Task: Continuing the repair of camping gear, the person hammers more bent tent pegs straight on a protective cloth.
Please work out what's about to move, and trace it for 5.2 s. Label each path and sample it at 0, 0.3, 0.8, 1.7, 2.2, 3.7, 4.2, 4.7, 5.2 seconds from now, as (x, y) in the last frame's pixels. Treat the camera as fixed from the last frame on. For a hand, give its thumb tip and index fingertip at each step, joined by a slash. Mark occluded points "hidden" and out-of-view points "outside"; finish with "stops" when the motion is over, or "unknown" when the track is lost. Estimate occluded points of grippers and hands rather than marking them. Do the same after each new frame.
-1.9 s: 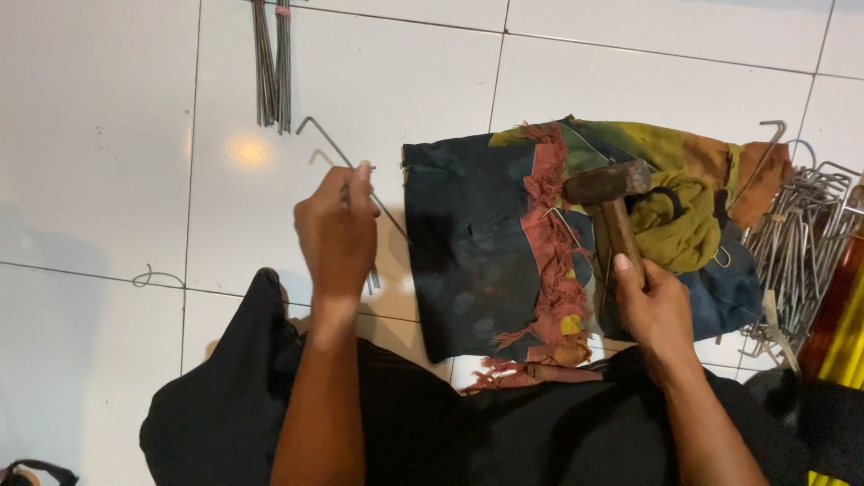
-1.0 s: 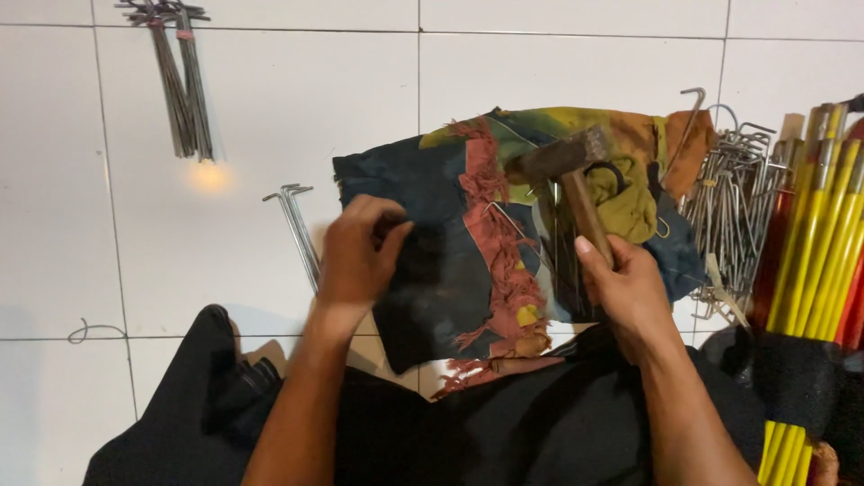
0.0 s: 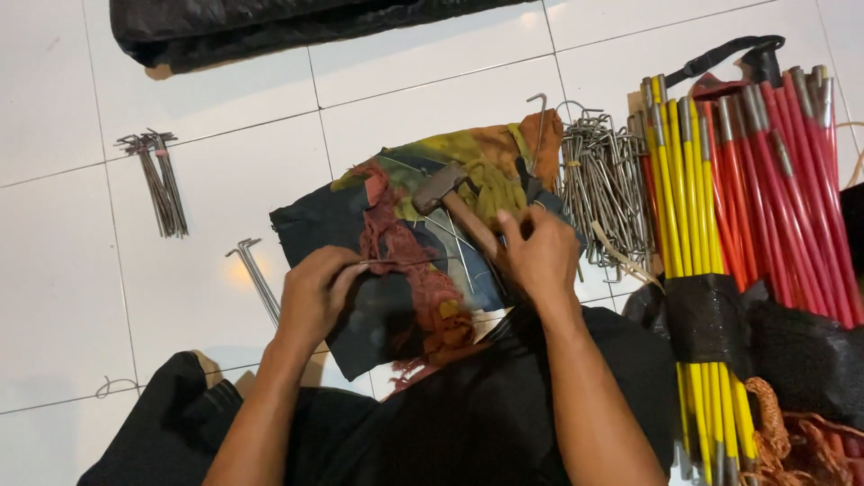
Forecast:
hooked metal tent peg: (402, 262) (358, 281) (320, 297) (305, 299) (293, 308) hidden hidden hidden hidden
hammer with wooden handle: (475, 229) (491, 248) stops
olive-green rag with black trim: (495, 193) (492, 191) (553, 206) (341, 338) (371, 382) (315, 295) (367, 296) (358, 318) (381, 334)
left hand: (367, 262)/(367, 266) (330, 290)/(334, 287) (291, 300)/(291, 305) (255, 314)/(258, 319) (228, 299)/(238, 308) (318, 324)/(322, 361) (312, 333)/(322, 352) (321, 340)/(339, 360) (342, 372)/(350, 382)
right hand: (500, 218)/(519, 230) (494, 215)/(506, 203) (613, 183)/(583, 181) (311, 333)/(327, 325) (358, 356)/(355, 377) (255, 273)/(281, 309) (331, 306)/(335, 299) (317, 302)/(319, 301) (351, 317)/(358, 335)

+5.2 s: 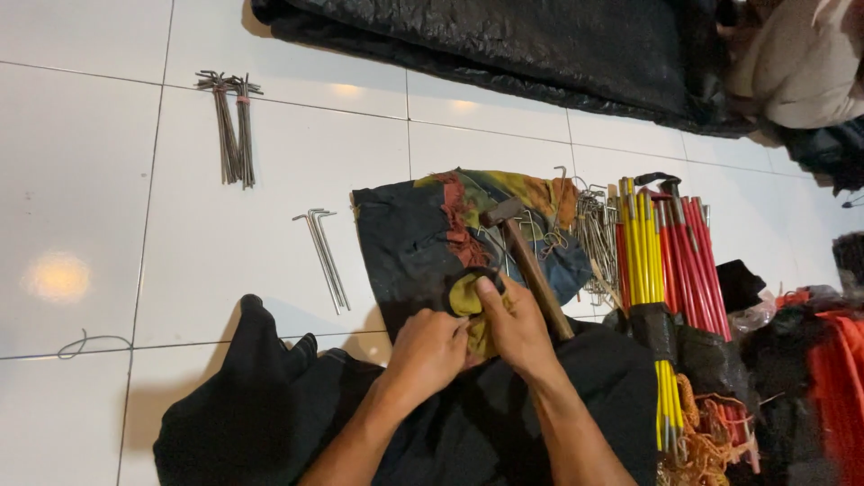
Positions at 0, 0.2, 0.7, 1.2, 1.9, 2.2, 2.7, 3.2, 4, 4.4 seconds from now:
hooked metal tent peg: hidden hidden hidden (414, 250) (420, 245) (417, 246) (421, 262) (431, 283) (422, 296) (433, 292)
olive-green rag with black trim: (474, 308) (466, 333) (474, 361) (564, 239) (575, 237) stops
small reddish-brown sharpening stone: hidden hidden hidden hidden (500, 317) (498, 286) (462, 258) (456, 276) (441, 290) (447, 285)
left hand: (464, 329)/(459, 342) (443, 294)/(453, 233) (476, 317)/(467, 323) (399, 247)/(401, 261) (403, 241)/(398, 252) (395, 243)/(397, 248) (401, 265)/(403, 277) (416, 296)/(413, 300) (417, 303)/(416, 305) (425, 304)/(424, 308)
right hand: (485, 281)/(473, 302) (454, 315)/(445, 297) (462, 358)/(486, 362) (544, 268)/(562, 219) (488, 355)/(490, 338) (507, 291)/(496, 289) (464, 266)/(460, 250) (459, 281)/(456, 265) (444, 296)/(435, 278) (455, 285)/(441, 271)

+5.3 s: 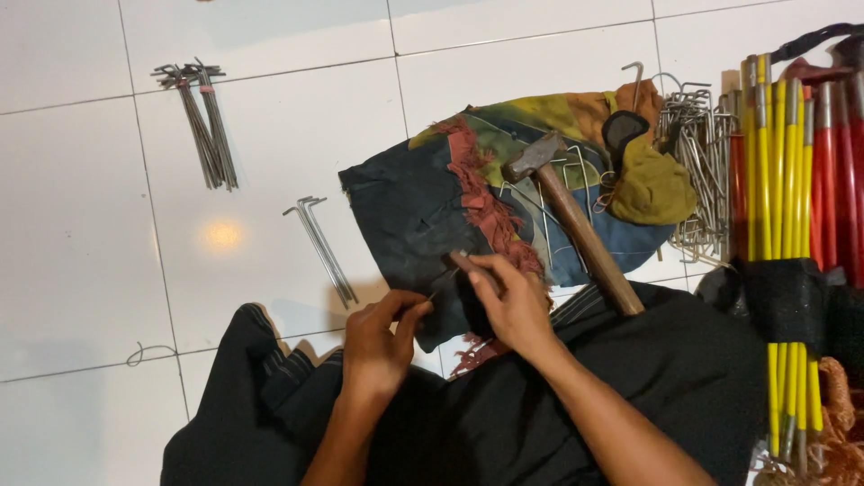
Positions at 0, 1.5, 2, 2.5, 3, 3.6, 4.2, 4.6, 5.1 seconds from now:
hooked metal tent peg: (432, 292) (438, 276) (443, 274) (451, 278) (454, 276) (445, 268) (445, 266) (451, 265) (436, 272)
small reddish-brown sharpening stone: (471, 269) (467, 262) (459, 274) (455, 280) (491, 250) (485, 248) (479, 251) (484, 246) (445, 282)
left hand: (425, 307)/(427, 306) (419, 299)/(425, 301) (410, 303)/(416, 295) (412, 311)/(434, 296) (433, 310)/(436, 307) (431, 287)/(428, 293) (430, 293)/(428, 281) (433, 300)/(427, 280) (420, 289)/(422, 291)
right hand: (473, 274)/(469, 264) (474, 267)/(465, 262) (465, 281)/(454, 269) (463, 291)/(452, 280) (496, 255)/(495, 248) (491, 255)/(487, 245) (485, 256)/(479, 246) (493, 262)/(487, 238) (460, 300)/(447, 273)

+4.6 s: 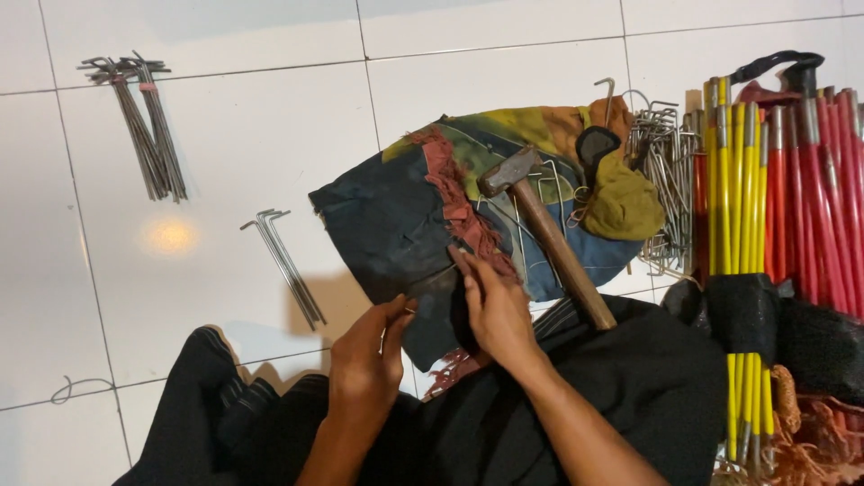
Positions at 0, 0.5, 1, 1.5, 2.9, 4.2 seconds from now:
hooked metal tent peg: (429, 285) (413, 293) (422, 299) (414, 289) (419, 293) (423, 288)
small reddish-brown sharpening stone: (462, 262) (422, 302) (451, 278) (455, 278) (439, 280) (424, 296)
left hand: (410, 323)/(403, 301) (396, 312)/(398, 313) (412, 312)/(412, 313) (387, 308)/(378, 319) (392, 301)/(404, 316) (394, 292)/(397, 328)
right hand: (471, 279)/(464, 253) (438, 321)/(424, 292) (458, 295)/(441, 262) (468, 295)/(454, 264) (451, 307)/(439, 279) (437, 320)/(427, 288)

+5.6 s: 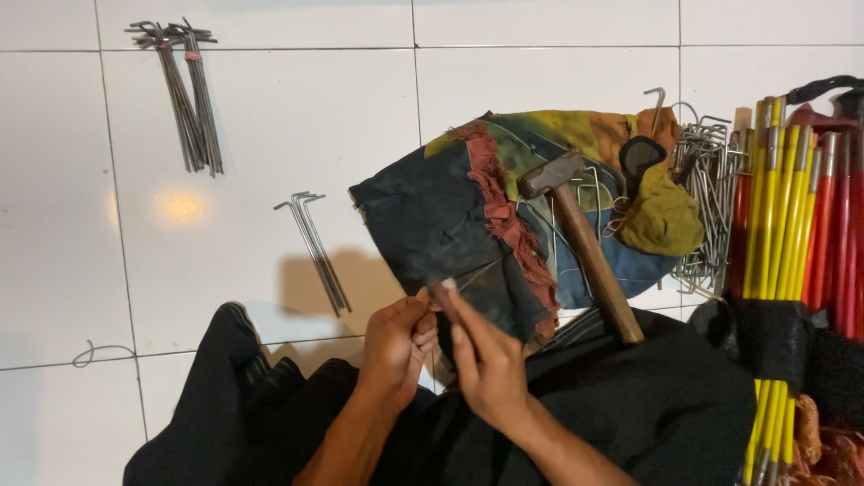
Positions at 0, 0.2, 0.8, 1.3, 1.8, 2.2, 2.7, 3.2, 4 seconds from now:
hooked metal tent peg: (463, 283) (467, 289) (464, 285) (462, 287) (471, 287) stops
small reddish-brown sharpening stone: (445, 300) (480, 273) (498, 271) (497, 272) (483, 283) (509, 269) (474, 297) (491, 280) (502, 269)
left hand: (426, 296)/(437, 311) (433, 293)/(433, 329) (438, 296)/(442, 305) (447, 310)/(438, 300) (426, 312)/(445, 304) (444, 313)/(438, 293) (446, 310)/(436, 297) (454, 314)/(443, 309) (457, 313)/(450, 326)
right hand: (458, 330)/(454, 293) (491, 296)/(487, 263) (505, 291)/(493, 253) (506, 293)/(502, 263) (498, 302)/(482, 271) (521, 286)/(513, 256) (488, 317)/(469, 287) (505, 301)/(492, 270) (510, 289)/(506, 261)

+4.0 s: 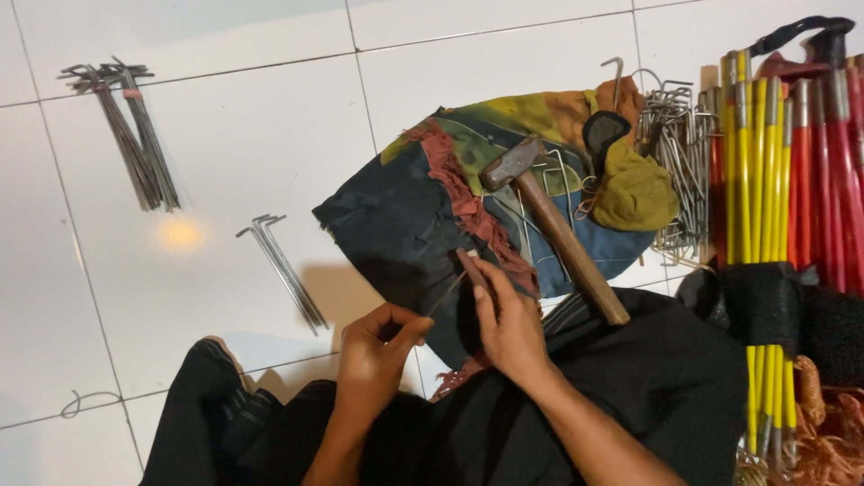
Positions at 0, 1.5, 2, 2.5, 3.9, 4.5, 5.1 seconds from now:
hooked metal tent peg: (445, 294) (436, 311) (441, 307) (447, 296) (449, 303) (448, 300) (450, 292)
small reddish-brown sharpening stone: (471, 267) (462, 269) (464, 289) (472, 266) (469, 259) (467, 253) (468, 251)
left hand: (429, 319)/(423, 333) (413, 345)/(405, 358) (418, 347)/(414, 356) (431, 344)/(425, 349) (436, 351)/(428, 353) (434, 350)/(429, 355) (432, 349)/(429, 341)
right hand: (480, 288)/(475, 259) (470, 289)/(470, 268) (472, 314)/(464, 287) (476, 287)/(474, 260) (480, 284)/(473, 250) (479, 279)/(469, 244) (476, 269)/(470, 242)

